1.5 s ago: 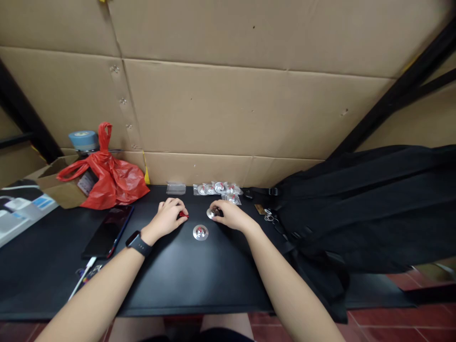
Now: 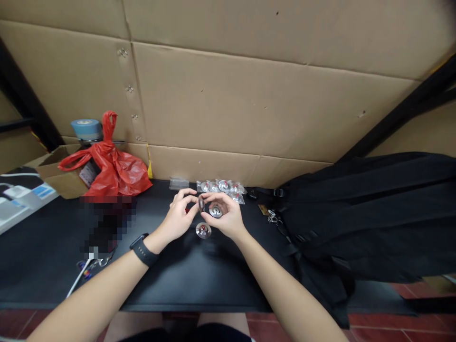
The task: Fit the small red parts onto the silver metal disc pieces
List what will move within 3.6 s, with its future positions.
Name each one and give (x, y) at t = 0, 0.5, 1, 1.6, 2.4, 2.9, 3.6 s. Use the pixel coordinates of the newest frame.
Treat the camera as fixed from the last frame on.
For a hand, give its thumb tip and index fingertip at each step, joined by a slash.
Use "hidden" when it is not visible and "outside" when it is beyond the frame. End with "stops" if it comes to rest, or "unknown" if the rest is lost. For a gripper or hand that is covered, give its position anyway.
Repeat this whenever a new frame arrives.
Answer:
silver metal disc with red center: (204, 230) (204, 230) (204, 230) (204, 230) (204, 230) (204, 230) (201, 206)
silver metal disc: (201, 204) (201, 205) (201, 204) (202, 206) (194, 212) (190, 209) hidden
left hand: (199, 204)/(201, 206) (199, 205)/(200, 206) (196, 204)/(198, 204) (197, 202)/(197, 203) (198, 217)/(201, 211) (193, 208)/(195, 210) (198, 205)/(199, 206)
right hand: (202, 215)/(207, 204) (202, 215)/(207, 204) (201, 215)/(208, 203) (207, 203)/(202, 204) (207, 207)/(205, 209) (202, 218)/(199, 214) (205, 208)/(205, 208)

